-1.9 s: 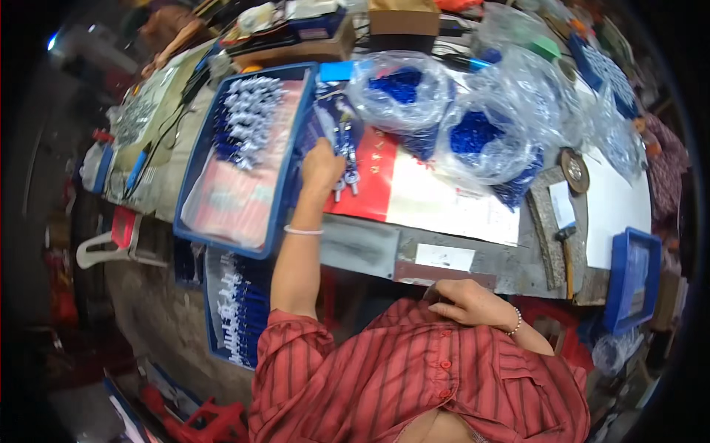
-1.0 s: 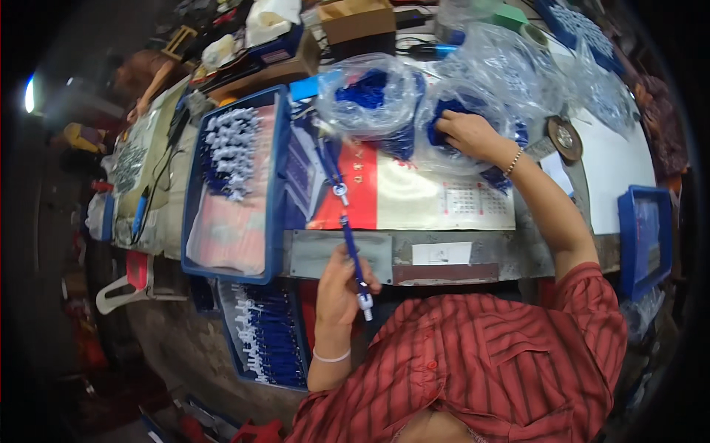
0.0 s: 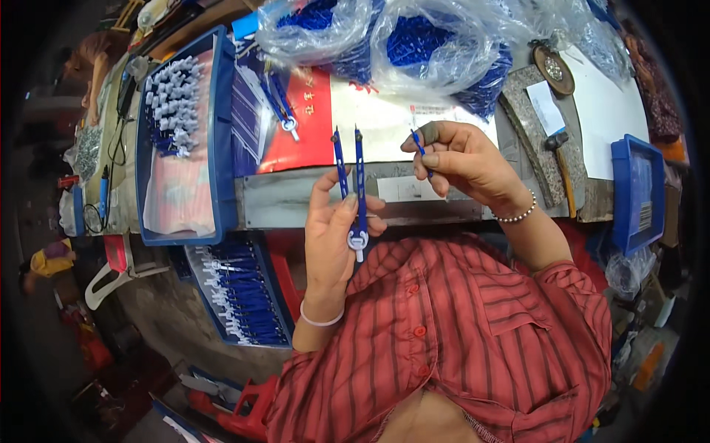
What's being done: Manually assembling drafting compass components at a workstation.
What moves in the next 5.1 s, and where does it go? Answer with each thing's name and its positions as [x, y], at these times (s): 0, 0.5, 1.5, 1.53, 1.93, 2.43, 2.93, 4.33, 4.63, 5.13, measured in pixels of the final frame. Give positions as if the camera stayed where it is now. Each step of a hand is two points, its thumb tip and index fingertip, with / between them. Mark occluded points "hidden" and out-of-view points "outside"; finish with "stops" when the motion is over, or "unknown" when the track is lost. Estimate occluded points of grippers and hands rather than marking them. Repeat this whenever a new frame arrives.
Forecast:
blue drafting compass with white head: [353, 194] [357, 188] [391, 196] [391, 195] [400, 204] [355, 205] [342, 209] [393, 206] [387, 215] [412, 202]
small blue plastic leg insert: [422, 153] [411, 183] [400, 184] [400, 183] hidden hidden hidden hidden hidden hidden
left hand: [350, 196]/[342, 173] [362, 195]/[357, 169] [403, 210]/[398, 185] [402, 209]/[398, 187] [396, 205]/[405, 200] [344, 206]/[358, 206] [332, 210]/[339, 213] [389, 220]/[393, 206] [388, 219]/[390, 206] [396, 213]/[402, 205]
right hand: [426, 157]/[410, 147] [413, 179]/[400, 165] [408, 176]/[404, 172] [406, 177]/[402, 172] [410, 177]/[405, 180] [321, 28]/[328, 26] [316, 12]/[319, 7] [420, 213]/[415, 203] [411, 207]/[403, 192] [404, 200]/[400, 187]

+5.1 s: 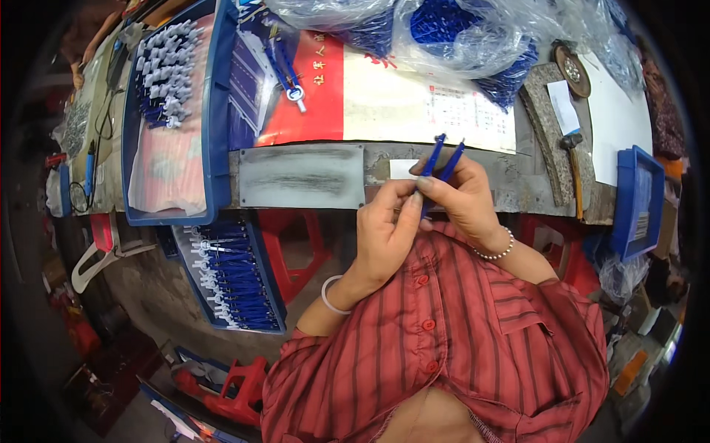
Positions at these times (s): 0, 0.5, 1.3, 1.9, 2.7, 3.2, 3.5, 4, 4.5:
blue drafting compass with white head: [430, 186] [431, 190] [422, 181] [379, 181] [393, 159] [401, 165] [403, 170] [398, 174] [416, 178]
small blue plastic leg insert: hidden hidden hidden hidden [417, 175] [427, 170] [422, 174] [411, 162] hidden
left hand: [413, 196]/[418, 188] [420, 203]/[426, 205] [413, 191]/[417, 201] [387, 188]/[383, 177] [400, 167]/[394, 153] [412, 181]/[404, 162] [395, 176]/[401, 164] [411, 187]/[401, 168] [406, 177]/[423, 174]
right hand: [424, 183]/[418, 169] [418, 161]/[417, 176] [419, 149]/[413, 165] [436, 35]/[436, 31] [428, 181]/[430, 165] [433, 162]/[429, 145] [432, 161]/[429, 149] [419, 170]/[421, 133] [429, 148]/[418, 148]

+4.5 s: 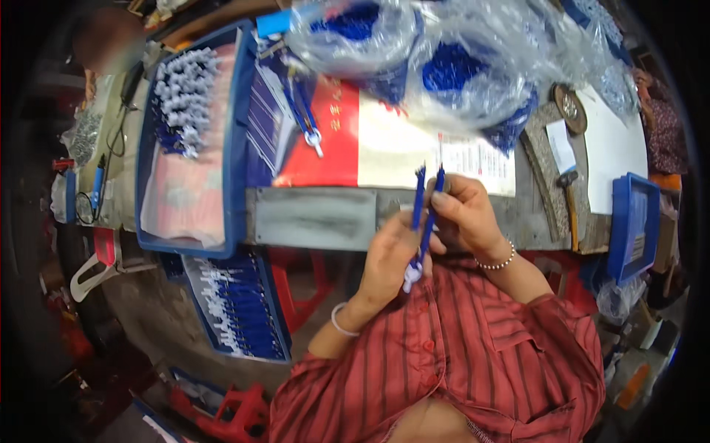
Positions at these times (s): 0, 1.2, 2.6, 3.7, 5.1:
blue drafting compass with white head: [423, 227] [375, 226] [410, 232] [418, 235] [421, 257]
small blue plastic leg insert: hidden [366, 28] [415, 234] hidden hidden
left hand: [413, 226]/[428, 222] [363, 224]/[375, 230] [406, 236]/[409, 222] [408, 241]/[416, 247] [406, 253]/[422, 256]
right hand: [435, 200]/[425, 198] [365, 34]/[371, 34] [431, 234]/[425, 221] [408, 229]/[410, 228] [417, 221]/[413, 237]

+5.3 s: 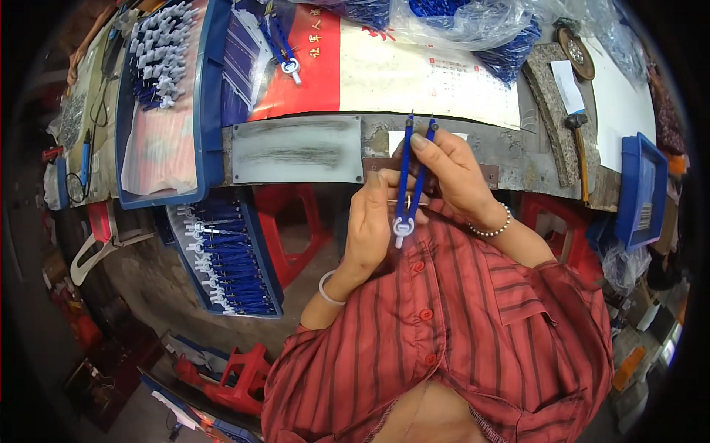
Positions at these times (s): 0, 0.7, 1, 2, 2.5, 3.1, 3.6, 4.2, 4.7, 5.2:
blue drafting compass with white head: [410, 181] [418, 175] [419, 176] [430, 168] [440, 151] [446, 109] [436, 72] [426, 94] stops
left hand: [382, 175]/[411, 184] [423, 190]/[426, 178] [425, 193]/[427, 178] [434, 175]/[427, 140] [430, 164]/[434, 119] [435, 102]/[424, 62] [429, 120]/[427, 122] [416, 137]/[411, 136] stops
right hand: [418, 135]/[406, 161] [418, 141]/[405, 139] [419, 141]/[406, 139] [449, 132]/[456, 140] [441, 135]/[451, 143] [490, 136]/[488, 123] [444, 89]/[442, 78] [423, 81]/[422, 95] [420, 76]/[418, 88] [426, 70]/[424, 94]

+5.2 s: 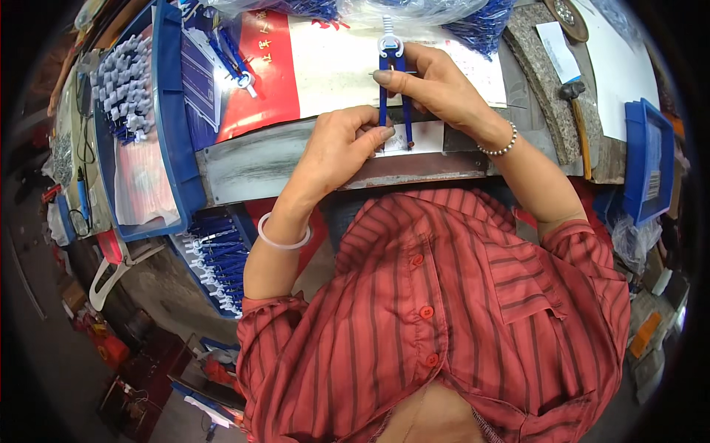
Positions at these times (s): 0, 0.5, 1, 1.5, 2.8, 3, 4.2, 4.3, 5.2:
blue drafting compass with white head: [394, 86] [394, 87] [394, 87] [395, 87] [394, 89] [394, 88] [394, 88] [394, 87] [286, 211]
right hand: [382, 59]/[388, 84] [383, 70]/[380, 75] [384, 71]/[382, 76] [383, 72]/[384, 79] [383, 74]/[384, 79] [383, 74]/[384, 79] [384, 77]/[383, 80] [384, 75]/[383, 79] [333, 214]/[345, 206]

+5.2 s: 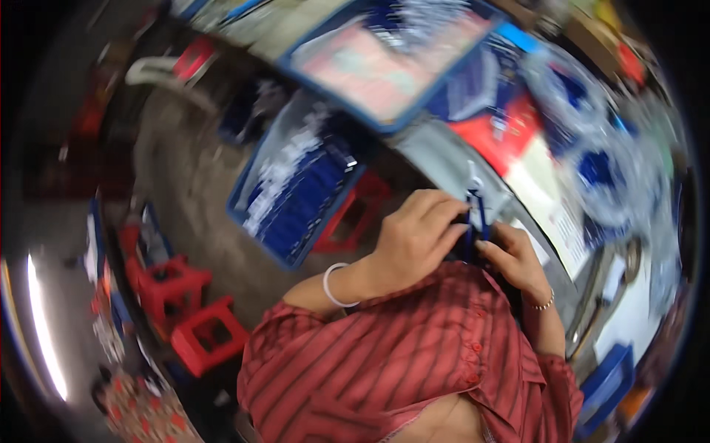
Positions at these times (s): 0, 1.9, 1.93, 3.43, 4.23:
blue drafting compass with white head: [501, 102] [501, 102] [501, 102] [502, 201] [531, 216]
left hand: [458, 226]/[462, 206] [237, 195]/[236, 191] [233, 192]/[233, 187] [503, 207]/[505, 195] [530, 211]/[535, 211]
right hand: [482, 246]/[485, 249] [418, 257]/[423, 245] [419, 255]/[426, 244] [604, 171]/[605, 171] [561, 219]/[553, 213]

